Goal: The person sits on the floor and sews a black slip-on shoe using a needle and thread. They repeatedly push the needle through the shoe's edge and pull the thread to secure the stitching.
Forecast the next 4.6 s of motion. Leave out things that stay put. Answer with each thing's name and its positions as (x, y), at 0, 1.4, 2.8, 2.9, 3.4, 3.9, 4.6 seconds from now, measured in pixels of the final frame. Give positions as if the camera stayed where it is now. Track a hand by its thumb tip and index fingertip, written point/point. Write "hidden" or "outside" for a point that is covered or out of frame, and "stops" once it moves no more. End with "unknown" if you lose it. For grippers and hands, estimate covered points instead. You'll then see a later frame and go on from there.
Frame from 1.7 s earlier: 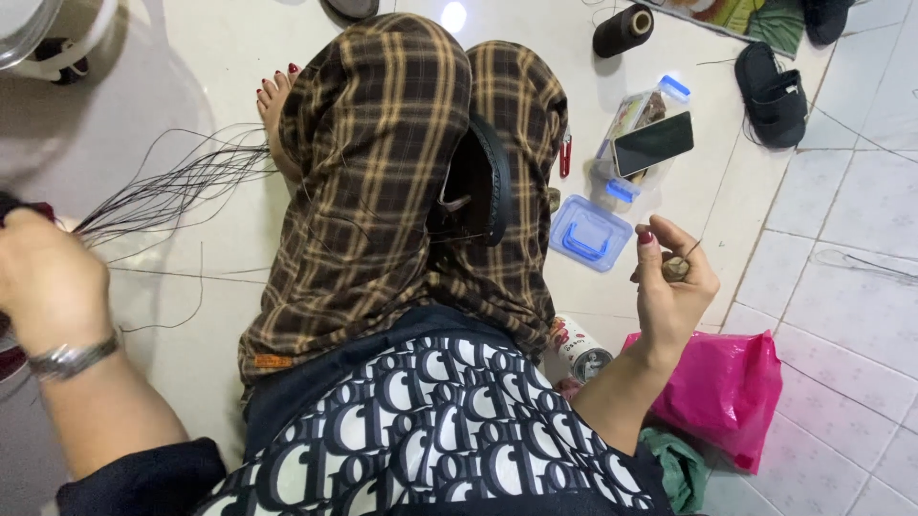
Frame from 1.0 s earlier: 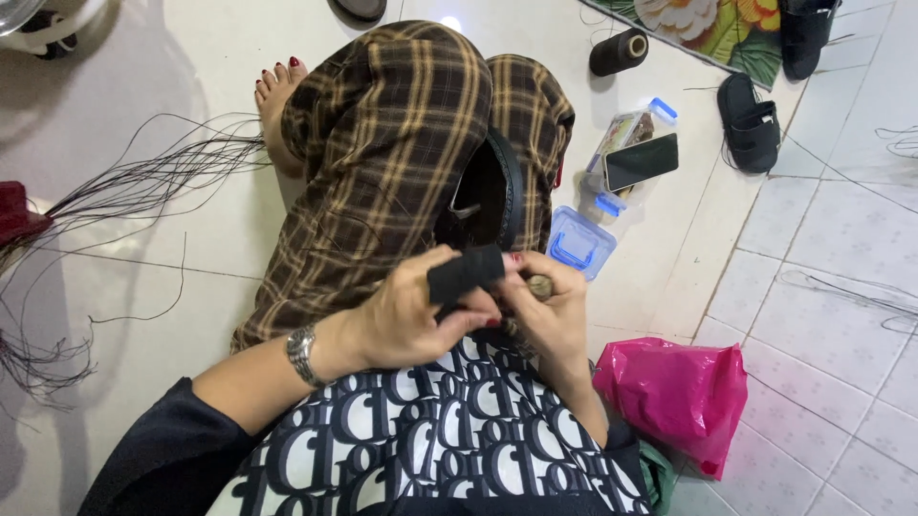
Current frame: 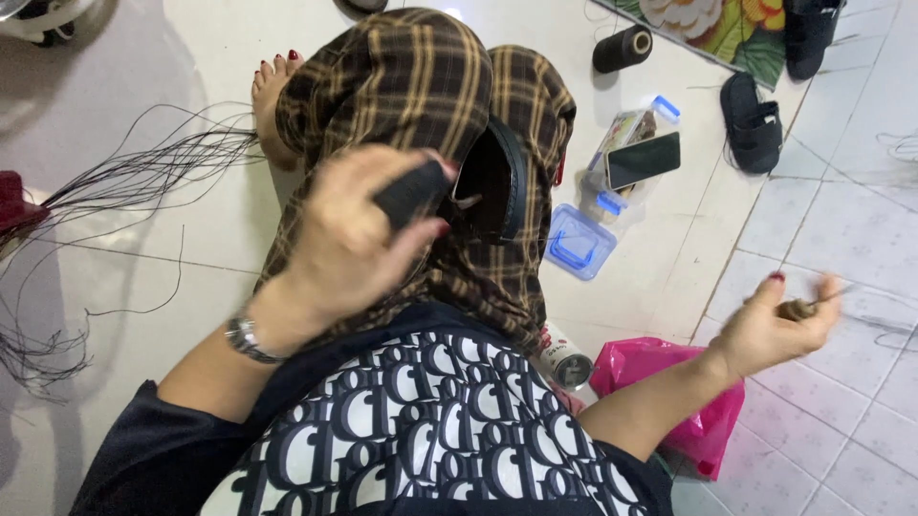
black slip-on shoe with brown lining: (492, 179) (492, 179) (517, 185) (518, 179) (507, 174) (518, 178) (515, 179)
wooden-handled sewing awl: (798, 308) (681, 283) (581, 276) (569, 263) (546, 256) stops
right hand: (766, 282)/(792, 265) (654, 246)/(657, 240) (567, 285)/(572, 239) (559, 282)/(559, 235) (549, 266)/(532, 228) (555, 260)/(534, 226) (545, 253)/(532, 230)

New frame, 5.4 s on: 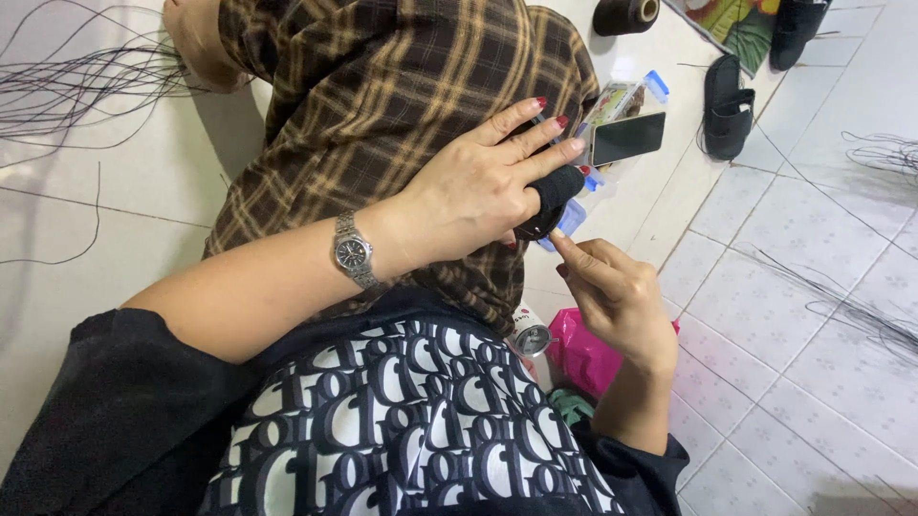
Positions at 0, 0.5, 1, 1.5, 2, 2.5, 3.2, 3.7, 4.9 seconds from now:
wooden-handled sewing awl: (569, 261) (571, 259) (571, 257) (566, 261) (566, 259) (562, 252) (596, 280) (552, 265) (625, 312)
black stitching thread: hidden hidden hidden hidden hidden hidden (520, 223) (532, 250) (563, 274)
left hand: (523, 207)/(507, 208) (524, 199)/(507, 207) (521, 191)/(509, 207) (508, 234)/(515, 200) (530, 181)/(507, 204) (532, 182)/(509, 202) (493, 254)/(506, 242) (504, 272)/(522, 263) (527, 256)/(523, 231)
right hand: (571, 266)/(553, 234) (583, 270)/(555, 233) (587, 277)/(555, 236) (570, 269)/(557, 235) (565, 271)/(554, 227) (552, 259)/(549, 226) (538, 342)/(538, 310) (556, 280)/(558, 262) (582, 299)/(587, 300)

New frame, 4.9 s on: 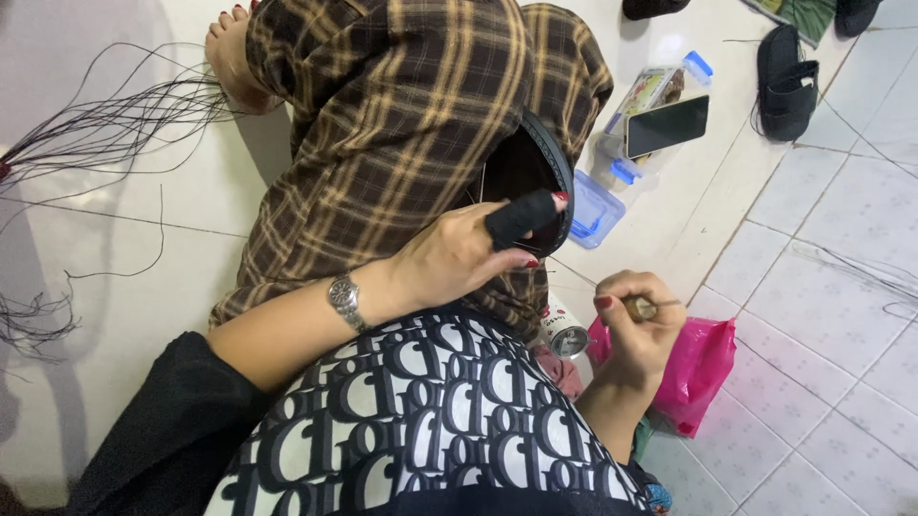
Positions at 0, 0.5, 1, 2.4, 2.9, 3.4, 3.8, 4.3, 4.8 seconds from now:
wooden-handled sewing awl: (641, 308) (535, 292) (712, 298) (588, 273) (571, 258) (578, 253) (572, 246) (549, 258) (550, 260)
black stitching thread: (571, 271) (513, 263) (522, 243) (472, 221) hidden hidden hidden (520, 243) (528, 246)
left hand: (528, 254)/(525, 229) (494, 288)/(481, 248) (464, 238)/(465, 210) (111, 69)/(35, 76) (525, 247)/(527, 196) (534, 232)/(515, 211) (538, 213)/(518, 206) (498, 286)/(473, 275) (509, 271)/(524, 248)
right hand: (595, 295)/(601, 297) (547, 278)/(551, 278) (734, 300)/(739, 264) (586, 281)/(580, 240) (579, 271)/(564, 227) (588, 263)/(562, 222) (567, 253)/(556, 221) (559, 275)/(557, 248) (591, 307)/(565, 260)

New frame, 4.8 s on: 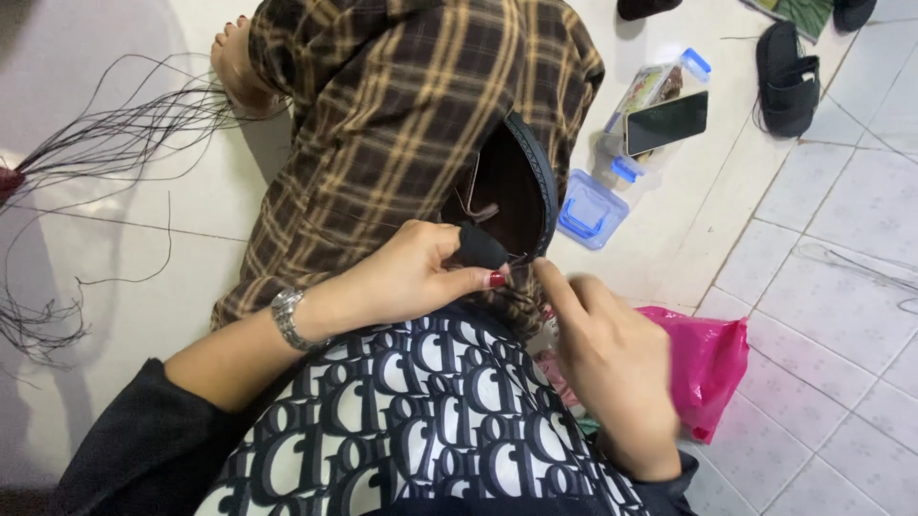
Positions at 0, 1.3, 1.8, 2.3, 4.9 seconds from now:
black slip-on shoe with brown lining: (514, 186) (514, 186) (514, 186) (514, 186) (544, 171)
wooden-handled sewing awl: (536, 275) (628, 295) (762, 317) (574, 321) hidden
black stitching thread: (514, 262) (568, 257) (544, 277) (519, 298) hidden
left hand: (495, 287)/(509, 264) (509, 267)/(505, 252) (349, 134)/(316, 107) (500, 289)/(468, 287) (529, 237)/(501, 249)
right hand: (578, 321)/(550, 275) (590, 296)/(592, 294) (769, 296)/(780, 325) (530, 311)/(541, 283) unknown

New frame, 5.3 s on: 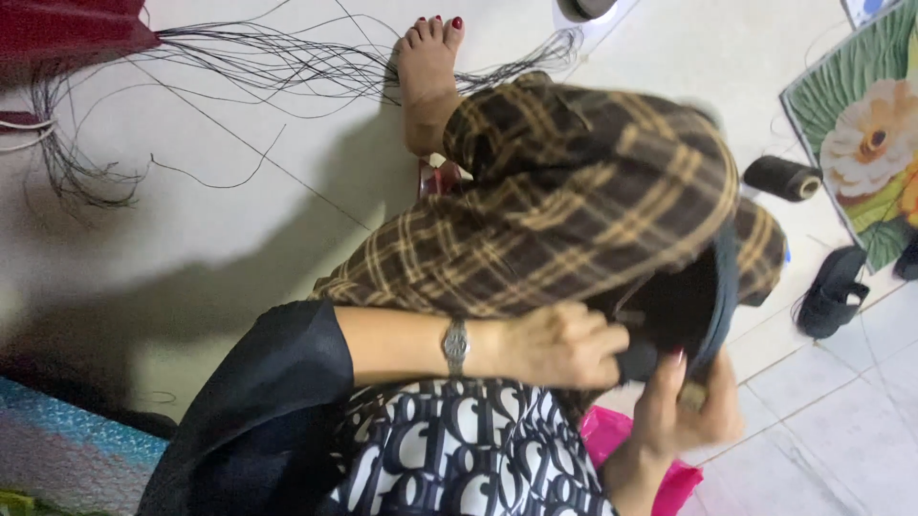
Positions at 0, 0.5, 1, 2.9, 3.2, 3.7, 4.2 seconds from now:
black slip-on shoe with brown lining: (681, 308) (672, 309) (665, 289) (665, 289) (665, 289) (657, 294) (650, 288)
wooden-handled sewing awl: (691, 396) (650, 417) (629, 400) (656, 371) (593, 288) (638, 409) (627, 402)
left hand: (612, 357)/(595, 368) (590, 335)/(561, 339) (607, 332)/(573, 326) outside (257, 134)/(221, 100) (573, 362)/(646, 321) (573, 356)/(643, 317)
right hand: (678, 357)/(704, 344) (623, 376)/(669, 358) (608, 356)/(605, 359) (649, 360)/(659, 345) (588, 303)/(590, 288) (633, 408)/(642, 376) (623, 403)/(633, 374)

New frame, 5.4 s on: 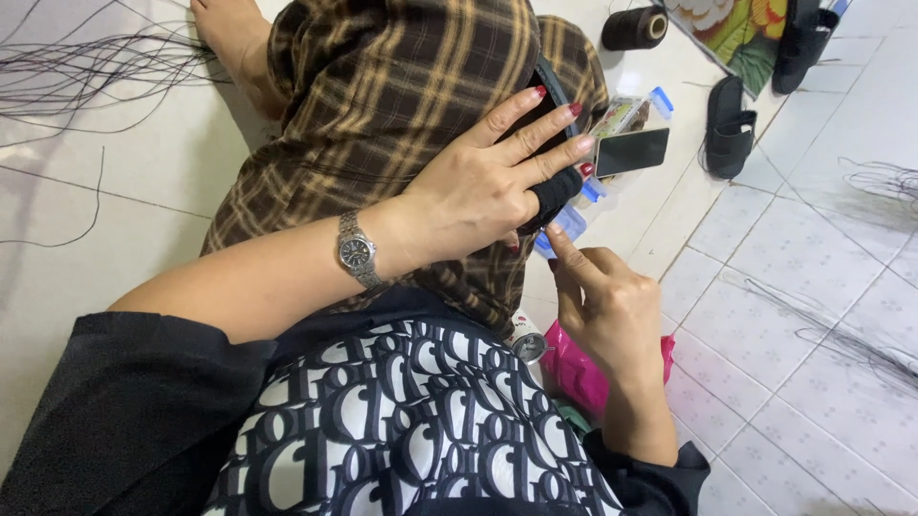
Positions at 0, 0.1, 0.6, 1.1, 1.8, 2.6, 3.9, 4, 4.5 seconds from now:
wooden-handled sewing awl: (564, 261) (562, 262) (561, 261) (571, 296) (559, 260) (614, 320) (571, 287) (566, 283) (563, 269)
black stitching thread: hidden hidden hidden (513, 244) (545, 252) (576, 289) (515, 273) (545, 250) (531, 227)
left hand: (526, 181)/(525, 197) (525, 183)/(524, 197) (524, 232)/(508, 205) (492, 273)/(458, 264) (537, 255)/(542, 233) (541, 256)/(558, 219) (490, 328)/(456, 316) (520, 278)/(497, 280) (534, 209)/(488, 211)
right hand: (560, 267)/(551, 228) (556, 266)/(550, 228) (553, 261)/(553, 233) (554, 287)/(559, 261) (565, 271)/(566, 249) (569, 311)/(568, 308) (534, 268)/(548, 244) (532, 259)/(533, 252) (536, 234)/(534, 237)

